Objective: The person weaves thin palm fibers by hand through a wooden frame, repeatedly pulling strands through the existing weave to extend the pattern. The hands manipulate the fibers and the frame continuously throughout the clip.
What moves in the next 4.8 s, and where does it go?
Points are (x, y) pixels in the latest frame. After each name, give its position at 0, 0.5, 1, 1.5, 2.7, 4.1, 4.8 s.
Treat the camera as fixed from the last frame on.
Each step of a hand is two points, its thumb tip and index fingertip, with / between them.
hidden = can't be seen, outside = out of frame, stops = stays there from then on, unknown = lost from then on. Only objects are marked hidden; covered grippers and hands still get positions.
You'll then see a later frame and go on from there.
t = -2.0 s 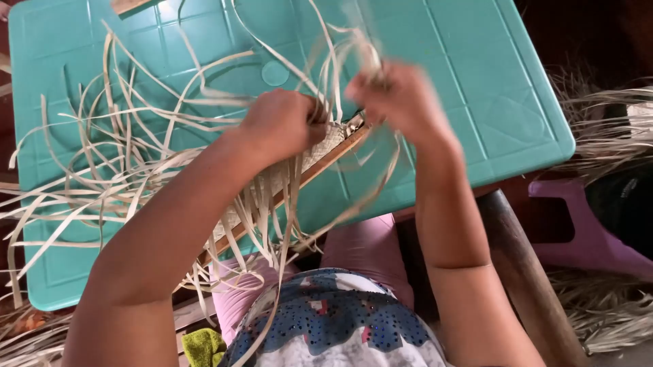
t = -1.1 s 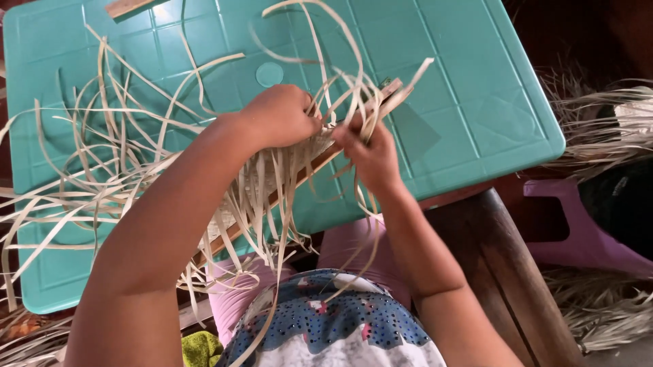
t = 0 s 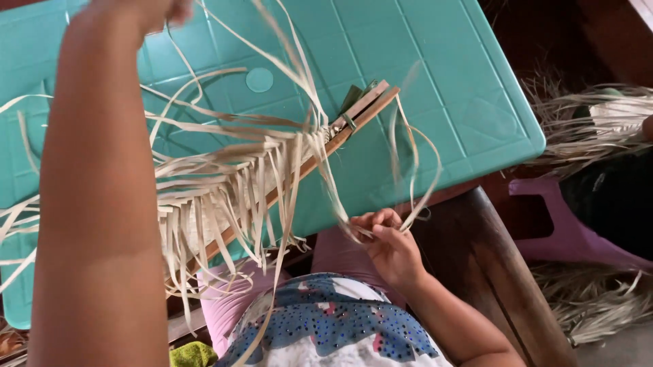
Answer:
palm fiber weave on wooden frame: (230, 192) (220, 195) (214, 202) (198, 228) (220, 214) (194, 211) (192, 209)
left hand: (173, 26)/(172, 27) (336, 166)/(331, 163) (324, 175)/(329, 161) (325, 209)/(321, 207) (297, 155)/(293, 160) (291, 150)/(286, 159) (307, 156)/(296, 157)
right hand: (375, 229)/(377, 225) (336, 278)/(314, 293) (342, 157)/(336, 126) (320, 159)/(311, 154) (322, 159)/(322, 152) (324, 159)/(319, 153) (321, 159)/(324, 156)

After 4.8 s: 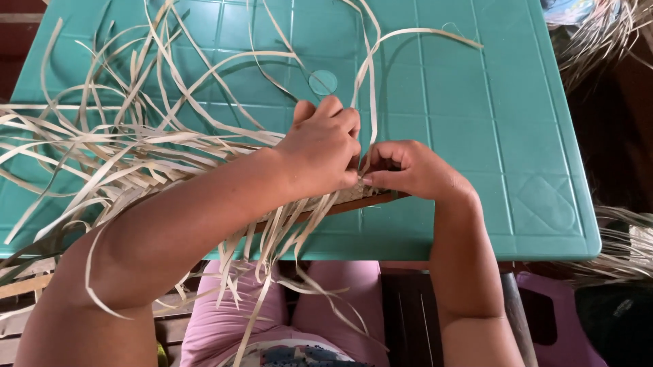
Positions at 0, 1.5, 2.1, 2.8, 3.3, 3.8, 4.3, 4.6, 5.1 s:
palm fiber weave on wooden frame: (209, 183) (189, 205) stops
left hand: (351, 172)/(339, 169) (335, 180)/(330, 169) (339, 175)/(327, 173) (352, 175)/(334, 169) (345, 176)/(339, 182) (346, 175)/(333, 181) (339, 173)/(326, 183) stops
right hand: (366, 180)/(370, 179) (373, 183)/(367, 192) (361, 182)/(373, 167) (352, 182)/(367, 174) (361, 183)/(368, 176) (353, 179)/(351, 182) (384, 178)/(381, 172) (364, 179)/(361, 177) (356, 178)/(358, 179)

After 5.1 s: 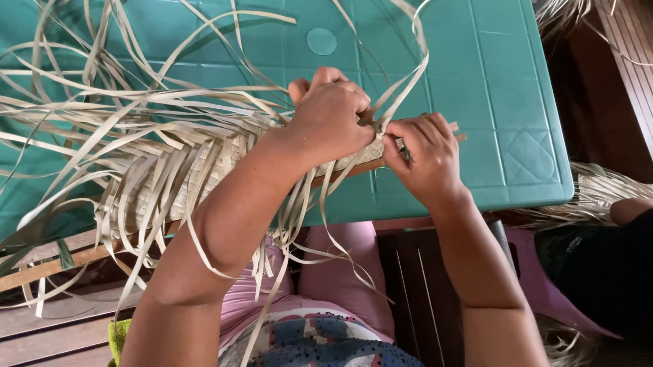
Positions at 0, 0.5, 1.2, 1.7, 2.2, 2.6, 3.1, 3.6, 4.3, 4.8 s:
right hand: (389, 131)/(390, 133) (398, 133)/(396, 134) (389, 146)/(394, 134) (396, 136)/(398, 133) (389, 140)/(395, 136) (394, 141)/(397, 136) (385, 137)/(392, 131) (386, 145)/(394, 137) (403, 134)/(415, 127) (422, 127)/(429, 130)

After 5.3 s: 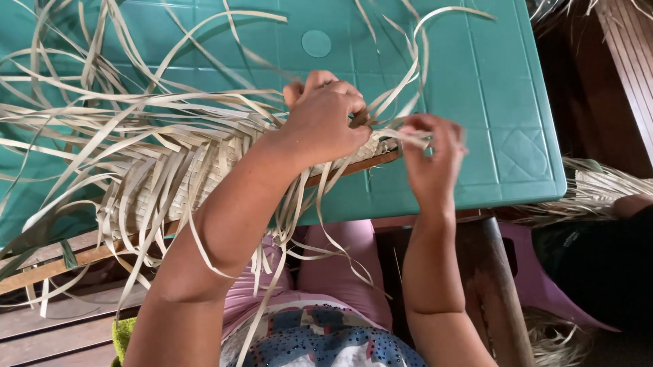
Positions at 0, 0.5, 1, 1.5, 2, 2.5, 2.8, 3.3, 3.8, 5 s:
palm fiber weave on wooden frame: (214, 170) (214, 172) (214, 171) (215, 176) (223, 168) (226, 170) (229, 169) (259, 184) (269, 163) (259, 170)
left hand: (364, 127)/(356, 136) (364, 126)/(354, 135) (366, 132)/(355, 136) (360, 124)/(353, 133) (362, 125)/(353, 131) (379, 105)/(387, 70) (312, 239)/(323, 219) (371, 114)/(356, 113) (387, 142)/(362, 127) (390, 128)/(368, 117)
right hand: (403, 130)/(408, 124) (388, 134)/(394, 129) (387, 134)/(397, 130) (340, 227)/(346, 221) (384, 129)/(387, 125) (513, 98)/(513, 105) (613, 59)/(607, 64) (526, 156)/(518, 158) (405, 125)/(399, 115) (394, 105)/(390, 109)

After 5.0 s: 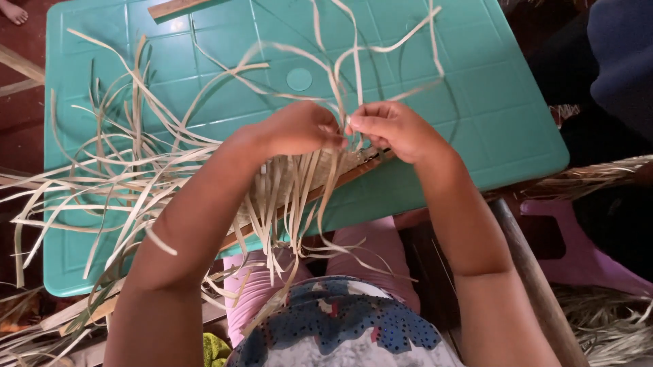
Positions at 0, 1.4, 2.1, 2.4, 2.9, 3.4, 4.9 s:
palm fiber weave on wooden frame: (257, 196) (258, 176) (254, 181) (255, 181) (252, 181) (254, 185) (254, 188)
left hand: (350, 144)/(338, 137) (309, 130)/(311, 129) (308, 123)/(313, 119) (307, 126)/(308, 123) (304, 126)/(306, 124) (308, 124)/(307, 123) (311, 125)/(312, 126)
right hand: (354, 123)/(353, 127) (338, 137)/(350, 138) (339, 139)/(345, 135) (335, 135)/(345, 139) (349, 166)/(349, 146) (315, 119)/(320, 114) (319, 159)/(323, 157)

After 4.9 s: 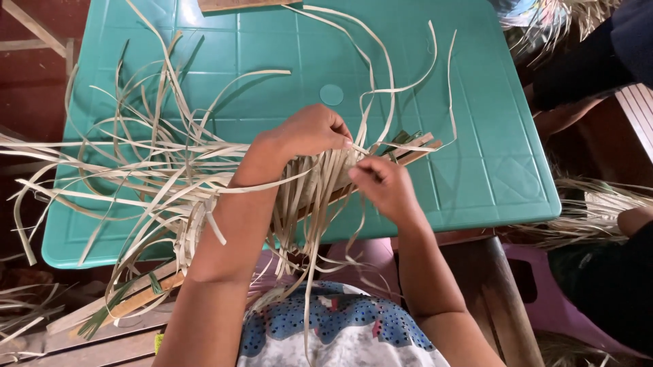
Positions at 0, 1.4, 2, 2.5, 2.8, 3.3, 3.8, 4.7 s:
left hand: (348, 143)/(346, 143) (350, 140)/(339, 146) (351, 143)/(345, 147) (356, 143)/(343, 149) (357, 149)/(338, 151) (361, 141)/(340, 147) (359, 145)/(345, 151) (365, 142)/(344, 152)
right hand: (351, 176)/(354, 175) (337, 176)/(351, 179) (356, 181)/(361, 181) (376, 152)/(369, 145) (406, 109)/(405, 115) (373, 136)/(376, 131) (378, 182)/(379, 177) (390, 145)/(382, 141)

